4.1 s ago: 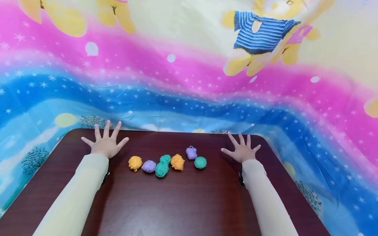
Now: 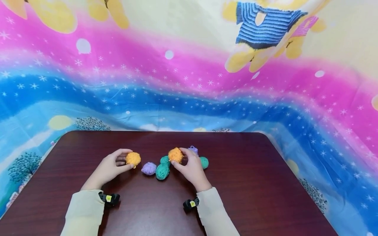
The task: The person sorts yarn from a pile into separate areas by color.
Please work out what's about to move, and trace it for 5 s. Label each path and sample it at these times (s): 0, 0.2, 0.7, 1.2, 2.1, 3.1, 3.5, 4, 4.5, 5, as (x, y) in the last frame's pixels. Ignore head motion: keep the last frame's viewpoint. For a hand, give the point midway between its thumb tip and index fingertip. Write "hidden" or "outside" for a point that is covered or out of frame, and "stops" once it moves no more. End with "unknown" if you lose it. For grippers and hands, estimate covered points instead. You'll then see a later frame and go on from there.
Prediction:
yellow-orange yarn ball: (133, 159) (133, 157) (124, 153) (111, 154) (98, 160) (97, 162) stops
fuzzy orange yarn ball: (175, 156) (172, 156) (158, 157) (140, 155) (116, 158) (113, 164) stops
left hand: (134, 158) (133, 157) (125, 153) (112, 153) (98, 159) (94, 160) (92, 157) (97, 147) (115, 145) (134, 151)
right hand: (177, 156) (174, 156) (159, 156) (141, 155) (117, 157) (113, 164) (114, 164) (117, 159) (140, 153) (172, 145)

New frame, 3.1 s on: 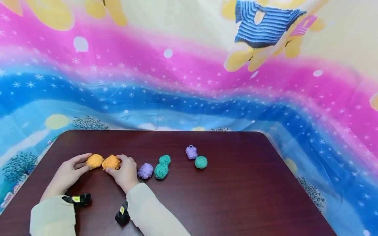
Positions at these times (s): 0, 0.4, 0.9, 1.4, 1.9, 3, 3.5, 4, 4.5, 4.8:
purple yarn ball: (146, 171) (146, 171) (146, 171) (146, 171) (146, 171) (146, 171) (145, 171) (145, 171) (143, 168) (142, 161)
purple yarn ball with loop: (191, 153) (191, 153) (191, 153) (191, 153) (191, 153) (190, 151) (188, 152) (187, 149) (185, 146) (181, 145)
left hand: (92, 160) (89, 157) (95, 146) (113, 144) (132, 150) (149, 169) (149, 171) (151, 173) (149, 169) (148, 161)
right hand: (111, 163) (112, 163) (115, 159) (139, 152) (171, 144) (190, 147) (188, 151) (187, 148) (185, 144) (180, 143)

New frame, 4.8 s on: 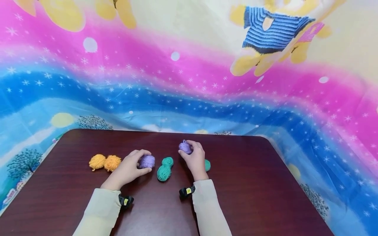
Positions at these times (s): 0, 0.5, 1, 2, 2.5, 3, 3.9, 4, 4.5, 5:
purple yarn ball: (147, 162) (155, 148) (156, 143) stops
purple yarn ball with loop: (185, 147) (172, 143) (169, 142) stops
left hand: (152, 162) (159, 147) (159, 142) (156, 142) (155, 141) (154, 143) (157, 158) (158, 160) (163, 167) (165, 171)
right hand: (184, 146) (172, 142) (169, 141) (172, 141) (174, 141) (182, 141) (200, 154) (203, 154) (207, 162) (205, 164)

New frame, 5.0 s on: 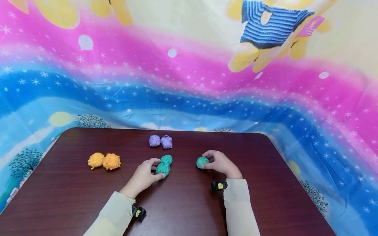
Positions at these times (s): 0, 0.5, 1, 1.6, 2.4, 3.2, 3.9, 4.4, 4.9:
two-lobed green yarn bundle: (164, 167) (164, 166) (165, 166) (165, 167) (165, 167) (159, 163) (156, 167) (157, 171) (157, 175)
round green yarn ball: (203, 163) (202, 163) (200, 162) (199, 161) (198, 161) (188, 165) (180, 170) (175, 173) (173, 174)
left hand: (164, 169) (164, 170) (163, 171) (162, 171) (164, 171) (157, 167) (156, 173) (156, 178) (155, 184)
right hand: (204, 162) (202, 162) (200, 161) (199, 160) (197, 160) (188, 165) (179, 171) (175, 173) (172, 174)

